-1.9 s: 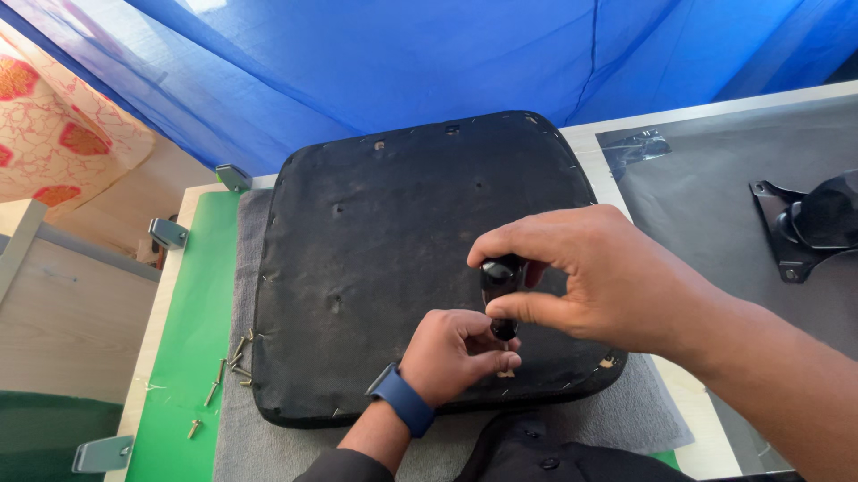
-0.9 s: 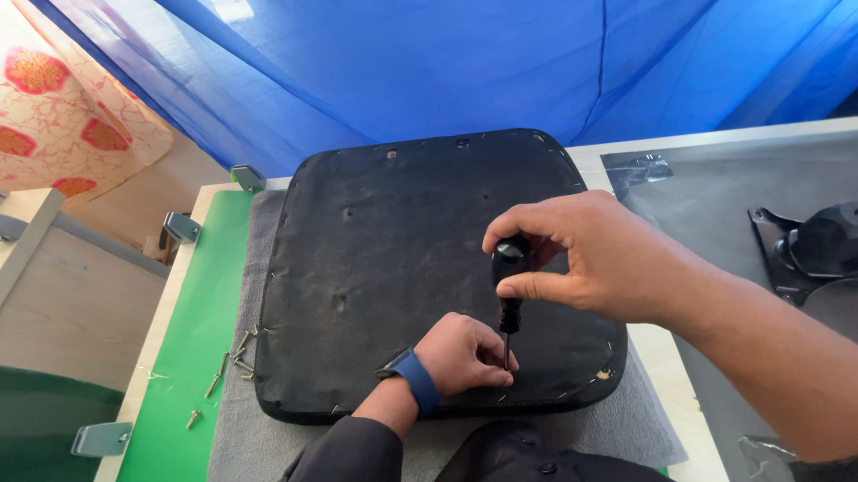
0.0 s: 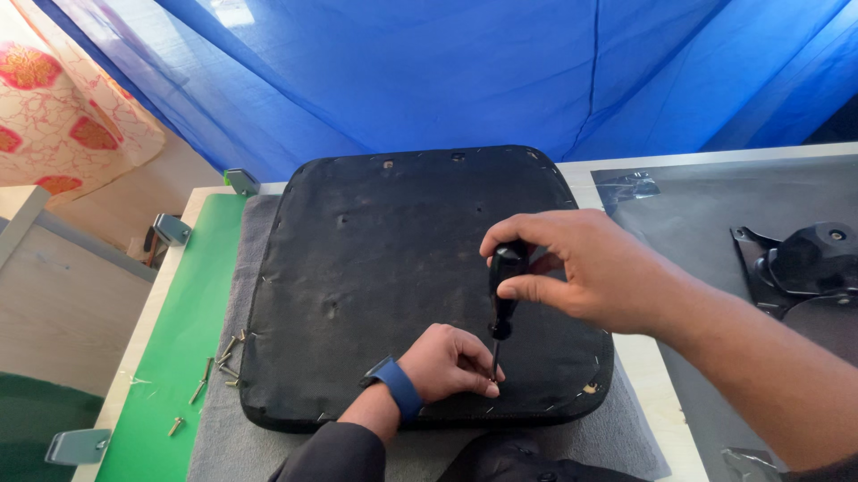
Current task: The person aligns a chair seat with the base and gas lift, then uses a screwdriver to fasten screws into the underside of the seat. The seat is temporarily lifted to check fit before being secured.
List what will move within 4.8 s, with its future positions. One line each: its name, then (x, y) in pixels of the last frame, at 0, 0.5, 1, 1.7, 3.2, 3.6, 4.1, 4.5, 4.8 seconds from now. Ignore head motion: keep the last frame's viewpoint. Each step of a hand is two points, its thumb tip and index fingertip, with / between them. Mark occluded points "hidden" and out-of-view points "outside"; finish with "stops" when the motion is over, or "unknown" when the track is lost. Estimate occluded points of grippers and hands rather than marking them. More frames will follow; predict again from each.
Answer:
black-handled screwdriver: (504, 305) (507, 297) (502, 309) (506, 315) (502, 307) (503, 309) (500, 316) (486, 320) (493, 316)
right hand: (501, 294)/(486, 251) (512, 286)/(496, 239) (502, 309)/(485, 266) (506, 325)/(493, 268) (490, 303)/(503, 249) (498, 307)/(503, 251) (489, 334)/(485, 264) (498, 327)/(463, 280) (486, 331)/(477, 275)

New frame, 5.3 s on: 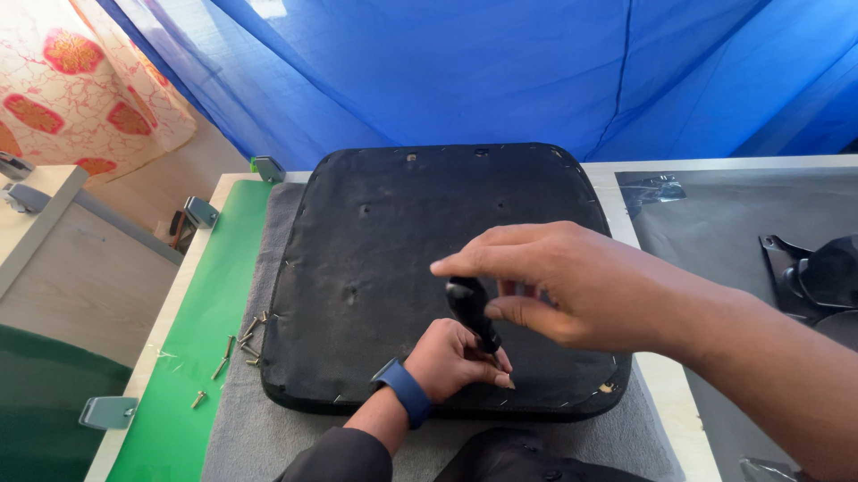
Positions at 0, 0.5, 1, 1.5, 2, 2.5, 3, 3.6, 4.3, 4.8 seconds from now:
black-handled screwdriver: (479, 323) (478, 311) (447, 271) (431, 270) (423, 268) (430, 266) stops
left hand: (506, 379)/(505, 369) (505, 375)/(504, 369) (488, 346)/(490, 339) (470, 330)/(473, 325) (467, 330)/(468, 325) (469, 330)/(470, 325) stops
right hand: (491, 316)/(430, 270) (498, 289)/(451, 263) (511, 386)/(499, 359) (509, 386)/(512, 378) (510, 382)/(511, 372) (506, 377)/(510, 370) (524, 359)/(516, 353) (500, 376)/(510, 368) (508, 360)/(515, 355) (503, 375)/(510, 371)

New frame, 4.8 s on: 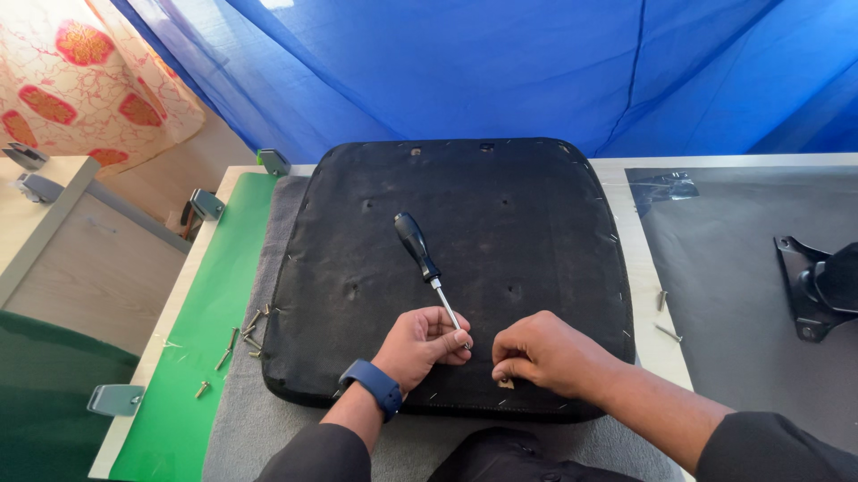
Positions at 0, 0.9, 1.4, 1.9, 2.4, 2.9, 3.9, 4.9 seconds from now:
right hand: (494, 374)/(502, 370) (488, 381)/(510, 369) (485, 387)/(510, 378) (482, 387)/(507, 379) (495, 392)/(516, 381) (497, 382)/(516, 377) (503, 379)/(522, 372) (495, 382)/(510, 376)

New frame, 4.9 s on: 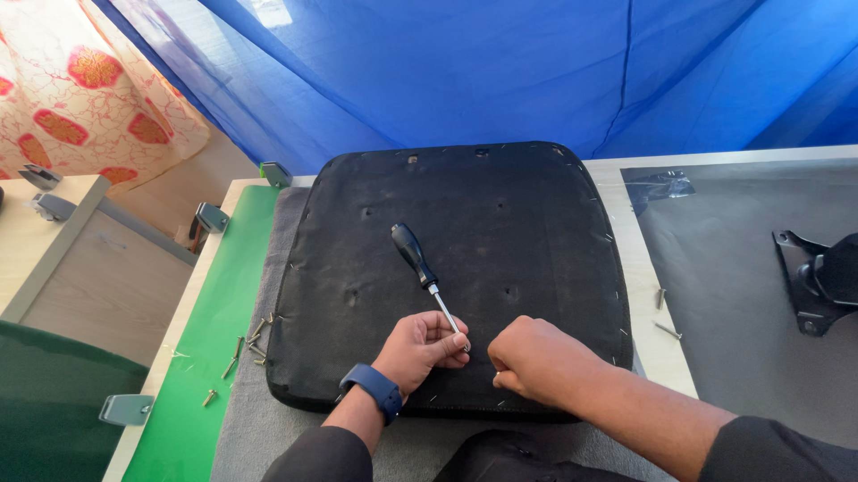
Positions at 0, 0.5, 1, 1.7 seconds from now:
black-handled screwdriver: (425, 276) (427, 276) (478, 243) (504, 286)
left hand: (463, 335)/(465, 331) (465, 334)/(467, 331) (500, 340)/(505, 332) (511, 380)/(507, 361)
right hand: (496, 383)/(511, 376) (488, 346)/(512, 337) (483, 259)/(497, 201) (489, 297)/(488, 254)

